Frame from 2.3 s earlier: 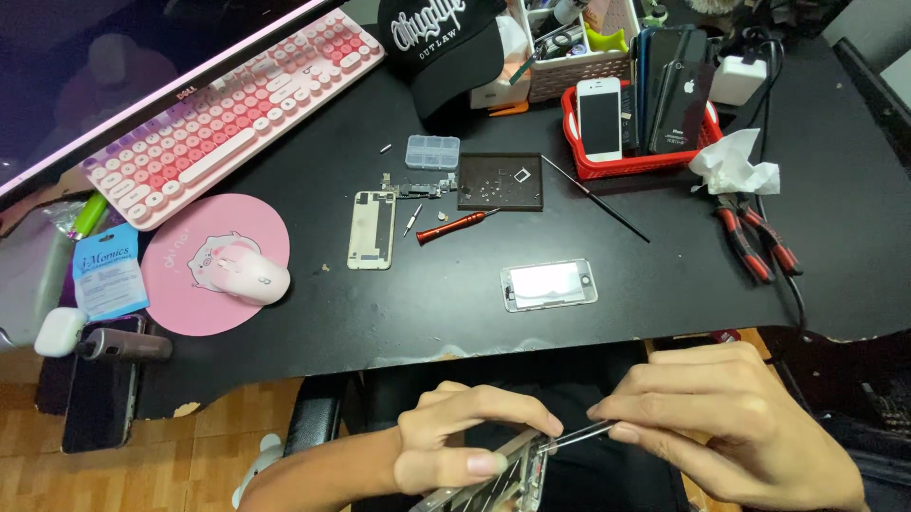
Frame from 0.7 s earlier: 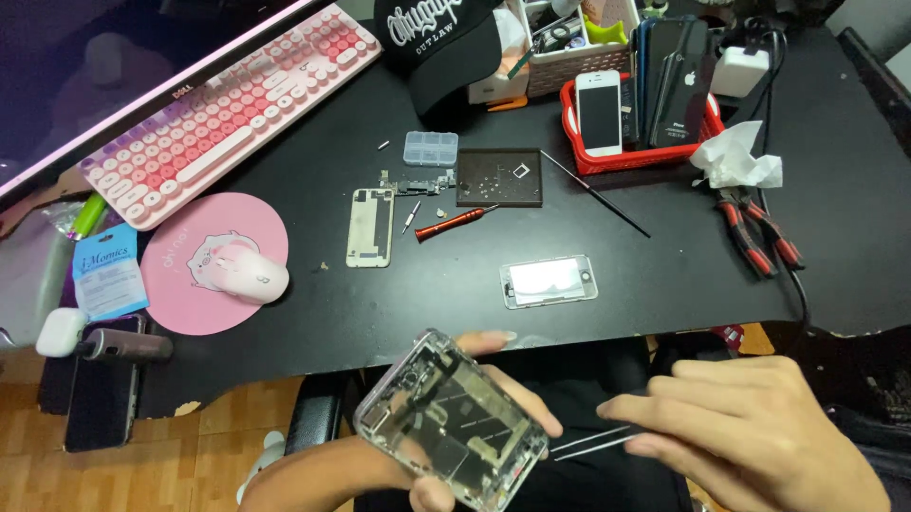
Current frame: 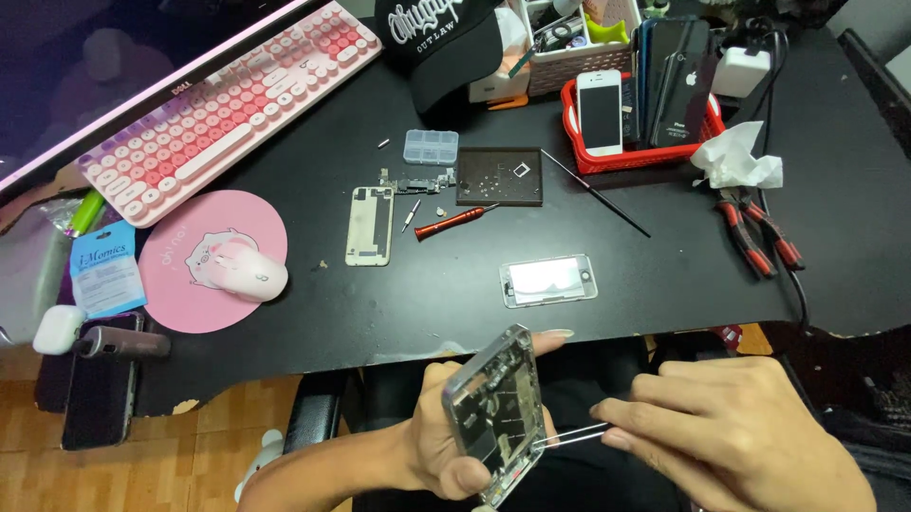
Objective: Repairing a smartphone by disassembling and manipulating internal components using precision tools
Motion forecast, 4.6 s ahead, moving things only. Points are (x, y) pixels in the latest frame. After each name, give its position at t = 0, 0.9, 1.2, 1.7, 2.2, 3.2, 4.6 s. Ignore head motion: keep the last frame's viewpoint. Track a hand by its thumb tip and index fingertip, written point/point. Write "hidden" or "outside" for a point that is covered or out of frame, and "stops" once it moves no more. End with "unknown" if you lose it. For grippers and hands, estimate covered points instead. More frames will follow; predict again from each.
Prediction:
open metal smartphone chassis: (498, 412) (517, 412) (520, 410) (516, 394) (507, 365) (472, 361) (460, 367)
metal tweezers: (592, 431) (589, 438) (588, 436) (581, 428) (581, 403) (576, 388) (575, 389)
left hand: (486, 480)/(544, 338) (490, 456)/(574, 344) (497, 447)/(575, 346) (495, 410)/(571, 330) (482, 367)/(559, 301) (446, 389)/(512, 288) (440, 402)/(498, 300)
right hand: (604, 434)/(596, 417) (599, 441)/(602, 439) (596, 438)/(602, 437) (592, 428)/(603, 427) (589, 403)/(605, 408) (590, 388)/(606, 397) (589, 383)/(600, 389)

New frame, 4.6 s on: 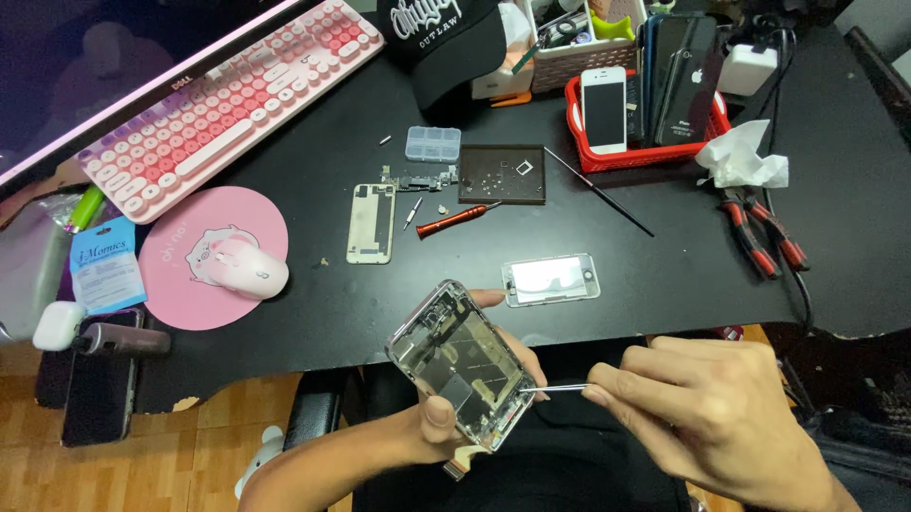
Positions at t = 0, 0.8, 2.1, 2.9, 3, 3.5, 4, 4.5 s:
open metal smartphone chassis: (461, 366) (456, 387) (453, 403) (446, 393) (454, 384) (469, 379) (480, 378) (483, 378)
metal tweezers: (576, 388) (582, 396) (576, 417) (597, 440) (595, 451) (575, 438) stops
left hand: (440, 401)/(500, 298) (455, 467)/(481, 339) (467, 476)/(471, 361) (434, 439)/(480, 354) (432, 417)/(492, 348) (435, 395)/(518, 341) (445, 387)/(528, 342) (450, 380)/(532, 343)
right hand: (591, 383)/(601, 389) (590, 391)/(607, 390) (594, 411)/(601, 409) (611, 430)/(622, 405) (609, 445)/(610, 407) (584, 424)/(587, 399) stops

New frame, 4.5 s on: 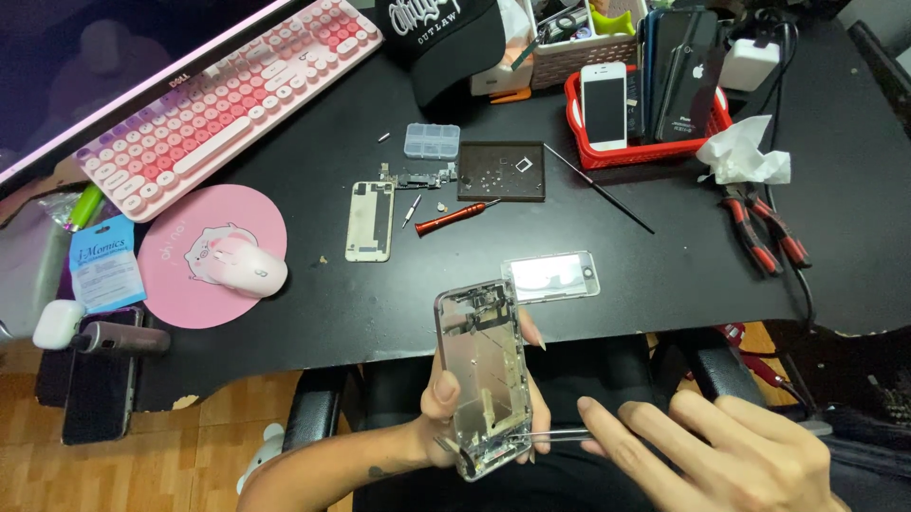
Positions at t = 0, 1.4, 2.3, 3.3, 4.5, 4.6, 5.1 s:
open metal smartphone chassis: (484, 378) (473, 390) (502, 382) (484, 382) (473, 391) (477, 389) (486, 387)
left hand: (450, 381)/(533, 343) (452, 427)/(518, 351) (476, 379)/(552, 354) (455, 390)/(537, 348) (433, 405)/(540, 342) (436, 404)/(547, 338) (453, 400)/(554, 333)
right hand: (581, 426)/(589, 398) (589, 429)/(603, 416) (583, 433)/(598, 410) (589, 440)/(600, 418) (602, 445)/(611, 413) (605, 445)/(609, 410) (602, 437)/(611, 414)

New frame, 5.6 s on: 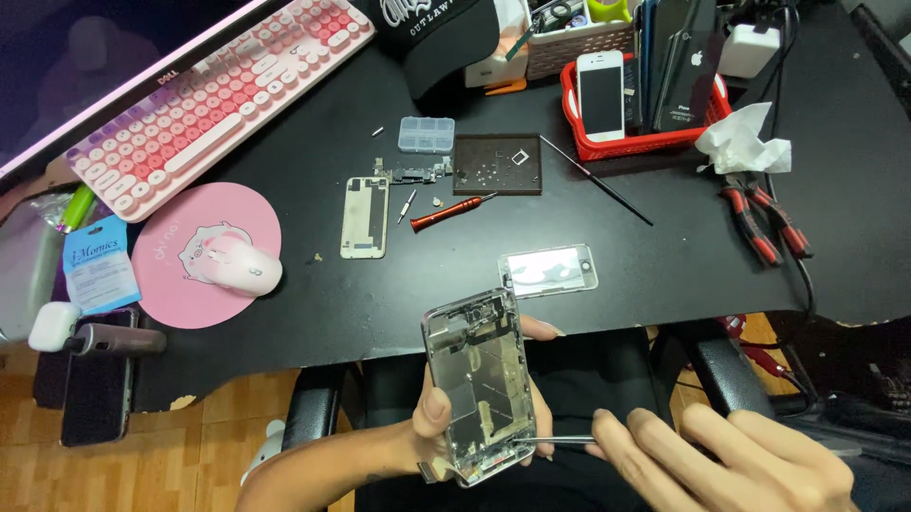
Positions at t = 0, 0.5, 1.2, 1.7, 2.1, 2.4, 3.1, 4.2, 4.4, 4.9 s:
open metal smartphone chassis: (478, 385) (464, 373) (476, 383) (478, 365) (480, 366) (480, 363) (486, 362) (490, 367) stops
metal tweezers: (582, 439) (588, 425) (582, 428) (577, 407) (576, 407) (568, 409) (565, 414) stops
left hand: (442, 397)/(552, 331) (430, 402)/(518, 311) (431, 389)/(532, 327) (447, 367)/(531, 315) (448, 364)/(532, 314) (445, 349)/(541, 317) (444, 341)/(552, 320) (448, 346)/(556, 326) stops
right hand: (596, 431)/(608, 411) (593, 423)/(610, 401) (592, 417)/(604, 404) (586, 407)/(598, 389) (583, 407)/(595, 388) (581, 407)/(590, 387) (581, 413)/(585, 387) (623, 458)/(584, 390) (589, 423)/(583, 387) (593, 425)/(582, 391)

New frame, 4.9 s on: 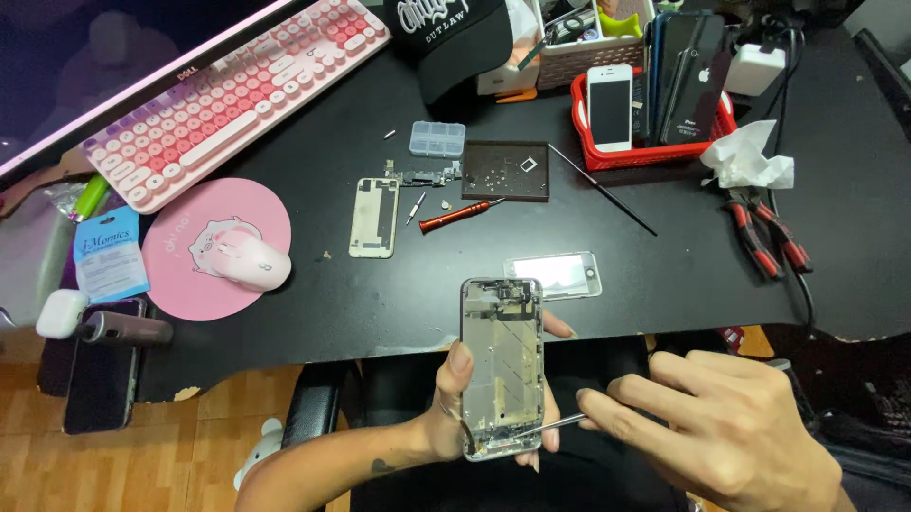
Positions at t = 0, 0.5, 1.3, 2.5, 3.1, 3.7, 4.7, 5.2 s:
open metal smartphone chassis: (503, 368) (501, 370) (502, 372) (512, 374) (522, 362) (529, 389) (541, 411) (541, 416)
metal tweezers: (574, 420) (574, 419) (576, 424) (574, 425) (584, 420) (590, 375) (597, 374) (600, 373)
left hand: (462, 345)/(567, 335) (463, 348)/(566, 336) (460, 347)/(573, 336) (479, 344)/(583, 340) (471, 341)/(595, 318) (475, 381)/(597, 352) (488, 398)/(601, 348) (485, 404)/(602, 399)
right hand: (601, 428)/(589, 395) (604, 431)/(591, 395) (594, 425)/(590, 397) (595, 421)/(593, 401) (599, 417)/(600, 389) (599, 376)/(606, 347) (613, 380)/(617, 350) (619, 385)/(620, 347)

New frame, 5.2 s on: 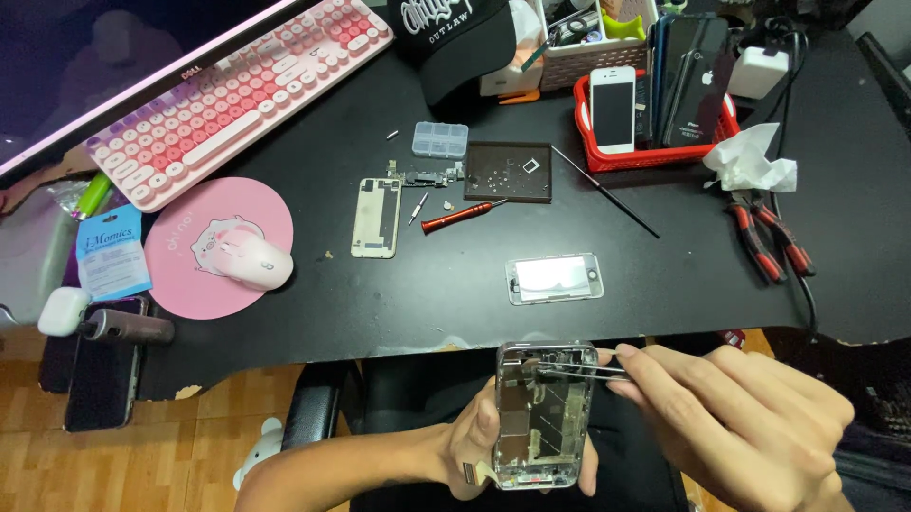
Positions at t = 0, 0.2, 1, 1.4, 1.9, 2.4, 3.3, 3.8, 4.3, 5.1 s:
open metal smartphone chassis: (544, 415) (546, 415) (550, 408) (542, 405) (540, 405) (540, 402) (550, 386) (553, 385) (528, 341) (516, 320)
metal tweezers: (604, 373) (599, 398) (596, 352) (598, 335) (593, 329) (599, 329) (615, 382) (625, 415) (633, 299) (604, 277)
left hand: (488, 402)/(605, 399) (492, 399)/(596, 421) (500, 378)/(583, 420) (496, 368)/(571, 294) (519, 377)/(568, 293) (537, 390)/(567, 292) (530, 401)/(606, 369) (530, 388)/(596, 379) (489, 309)/(577, 327) (482, 278)/(545, 279)
right hand: (622, 385)/(623, 347) (617, 409)/(618, 363) (606, 362)/(616, 334) (604, 335)/(614, 318) (596, 329)/(607, 310) (605, 328)/(613, 307) (589, 379)/(574, 359) (600, 370)/(580, 358) (566, 297)/(558, 266) (567, 285)/(554, 235)

